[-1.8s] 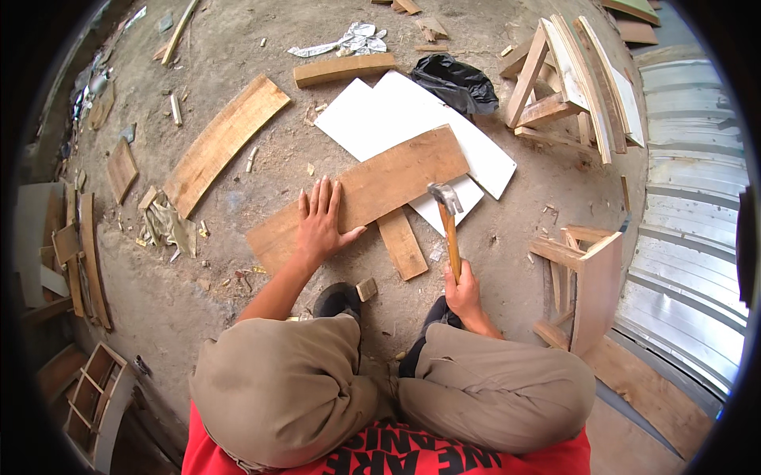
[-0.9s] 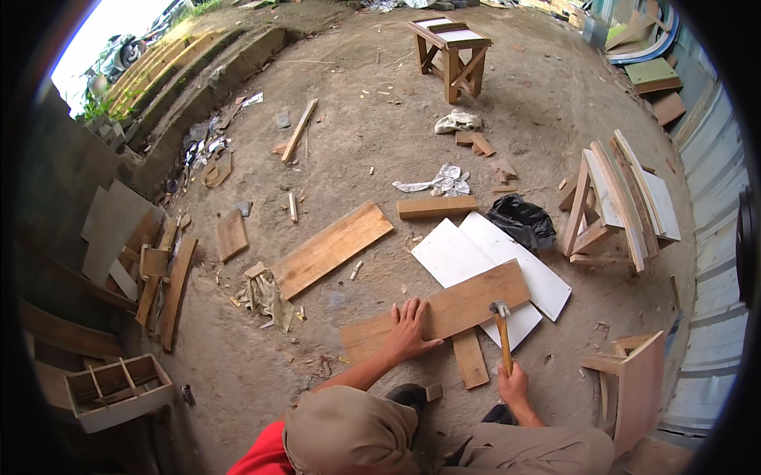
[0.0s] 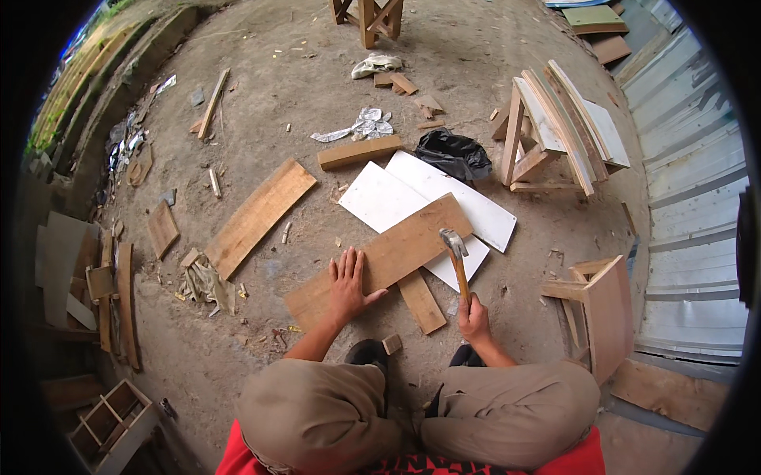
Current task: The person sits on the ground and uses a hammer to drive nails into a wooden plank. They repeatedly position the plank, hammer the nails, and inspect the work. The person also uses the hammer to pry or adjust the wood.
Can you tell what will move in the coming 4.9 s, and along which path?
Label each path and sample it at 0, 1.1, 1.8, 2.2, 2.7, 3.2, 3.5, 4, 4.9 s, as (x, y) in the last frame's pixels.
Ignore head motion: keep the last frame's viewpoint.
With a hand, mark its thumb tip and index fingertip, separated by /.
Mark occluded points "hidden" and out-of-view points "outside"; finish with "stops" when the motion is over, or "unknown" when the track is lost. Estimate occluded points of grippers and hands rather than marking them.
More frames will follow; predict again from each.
claw hammer with wooden handle: (459, 268) (463, 276) (474, 272) (474, 265) (460, 257) (435, 263) (432, 266) (436, 274) (440, 277)
right hand: (461, 298)/(462, 304) (466, 307)/(470, 315) (472, 306)/(477, 313) (478, 300)/(474, 310) (457, 289)/(460, 293) (415, 281)/(423, 289) (410, 283)/(417, 292) (417, 288)/(419, 294) (427, 292)/(431, 299)

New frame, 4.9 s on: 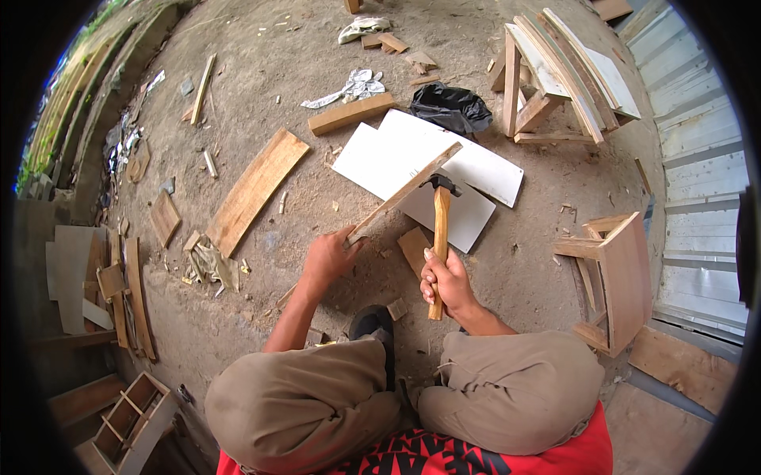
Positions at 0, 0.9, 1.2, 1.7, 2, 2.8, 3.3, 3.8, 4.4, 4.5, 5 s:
claw hammer with wooden handle: (441, 234) (467, 236) (470, 235) (477, 231) (480, 221) (493, 200) (505, 215) (548, 250) (550, 240) (535, 237) (535, 224)
left hand: (365, 243)/(353, 227) (356, 262)/(357, 239) (355, 262)/(356, 238) (355, 265)/(355, 240) (351, 260)/(352, 236) (351, 244)/(346, 229) (344, 244)/(339, 231) stops
right hand: (428, 251)/(433, 259) (464, 276)/(470, 268) (472, 275)/(470, 261) (485, 270)/(481, 256) (491, 262)/(489, 247) (523, 232)/(509, 218) (528, 247)/(524, 230) (528, 277)/(528, 277) (541, 220)/(531, 241) (520, 216)/(516, 237) (517, 215)/(522, 240)

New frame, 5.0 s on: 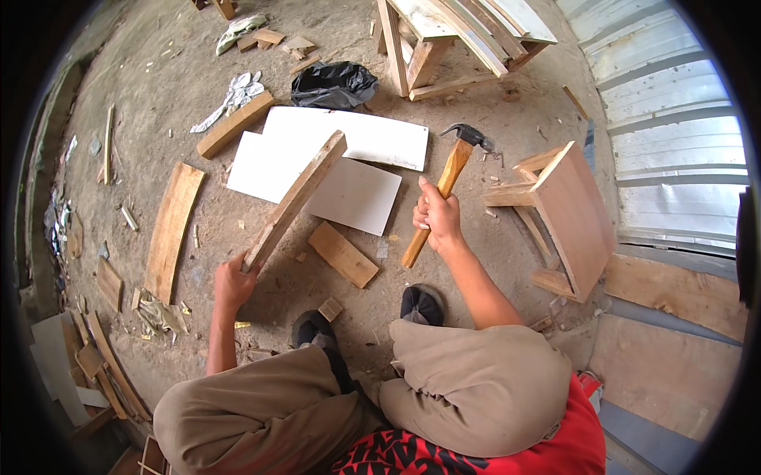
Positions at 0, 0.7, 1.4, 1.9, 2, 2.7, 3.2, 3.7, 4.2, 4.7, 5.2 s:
claw hammer with wooden handle: (446, 184) (481, 190) (513, 181) (451, 199) (460, 198) (438, 206) (430, 220) (406, 249) (408, 209) (367, 234) (373, 221)
wide brown wooden plank: (283, 215) (282, 220) (279, 220) (281, 218) (281, 220) (294, 239) (306, 242) (282, 240) (288, 239) stops
left hand: (260, 264)/(248, 252) (261, 264)/(250, 251) (258, 267)/(247, 253) (261, 262)/(250, 250) (261, 263)/(250, 250) (286, 284)/(273, 250) (312, 289)/(277, 246) (298, 275)/(264, 235) (308, 277)/(270, 234) (313, 280)/(273, 237) (317, 264)/(276, 230)
right hand: (422, 180)/(436, 205) (505, 202)/(453, 174) (508, 143)/(496, 183) (448, 167)/(454, 193) (469, 159)/(473, 187) (435, 176)/(433, 203) (424, 220)/(418, 218) (404, 251)/(405, 236) (405, 236)/(406, 228) (374, 258)/(384, 258) (378, 244)/(387, 249)

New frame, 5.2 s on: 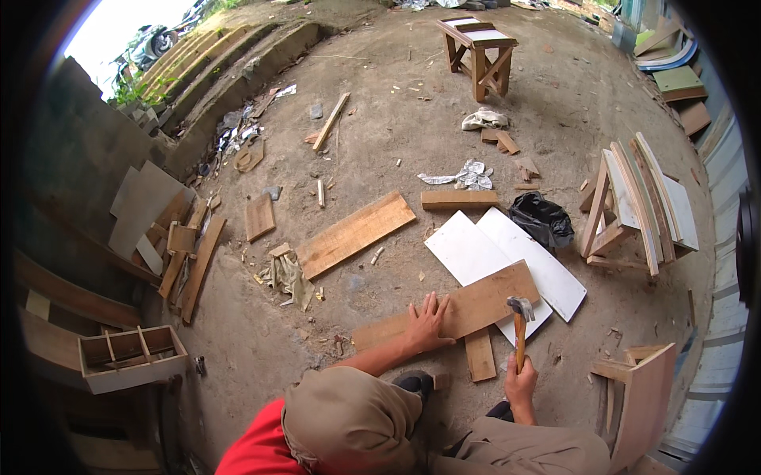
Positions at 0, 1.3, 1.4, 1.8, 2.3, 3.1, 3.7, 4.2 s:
left hand: (454, 343)/(443, 298) (441, 347)/(445, 295) (440, 348)/(444, 297) (440, 349)/(444, 298) (443, 351)/(444, 298) (451, 345)/(441, 297) stops

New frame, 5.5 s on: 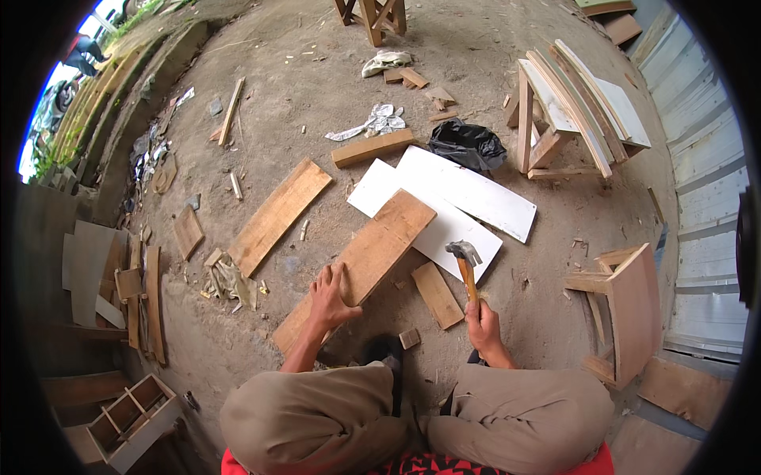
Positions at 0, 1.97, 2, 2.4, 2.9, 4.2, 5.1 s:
claw hammer with wooden handle: (468, 278) (450, 273) (448, 272) (412, 294) (412, 298) (413, 290) (422, 278)
wide brown wooden plank: (356, 268) (351, 286) (353, 285) (363, 278) (370, 274) (360, 275) (358, 275)
left hand: (357, 311)/(339, 264) (390, 255)/(379, 251) (388, 254)/(379, 250) (359, 263)/(346, 248) (362, 265)/(355, 254) (359, 257)/(351, 257) (350, 245)/(343, 255)
right hand: (470, 302)/(469, 311) (438, 279)/(443, 294) (433, 276)/(438, 288) (405, 300)/(413, 296) (405, 313)/(414, 318) (408, 302)/(415, 306) (414, 290)/(422, 297)

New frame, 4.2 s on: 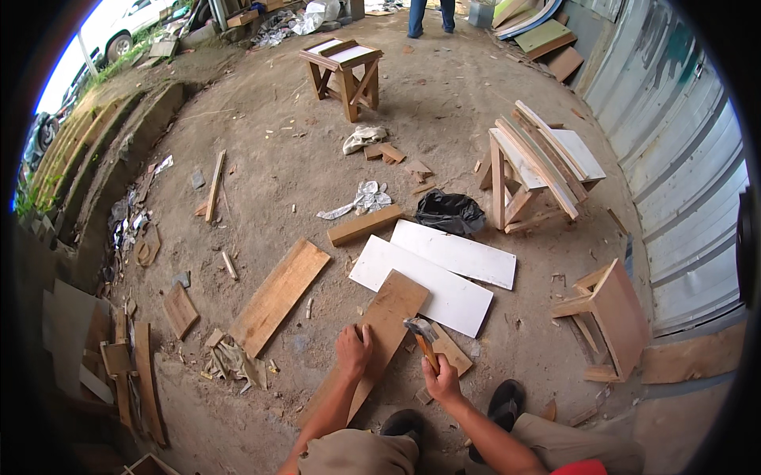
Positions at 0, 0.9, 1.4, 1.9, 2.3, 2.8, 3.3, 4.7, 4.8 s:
claw hammer with wooden handle: (427, 349) (433, 337) (421, 324) (420, 340) (418, 348) (413, 347) (418, 336) (420, 325) (412, 327)
right hand: (425, 360)/(430, 363) (429, 349)/(435, 353) (415, 331)/(418, 336) (417, 349)/(427, 346) (411, 358)/(422, 360) (410, 355)/(420, 357) (412, 345)/(420, 348) (412, 332)/(419, 337) (408, 334)/(417, 338)

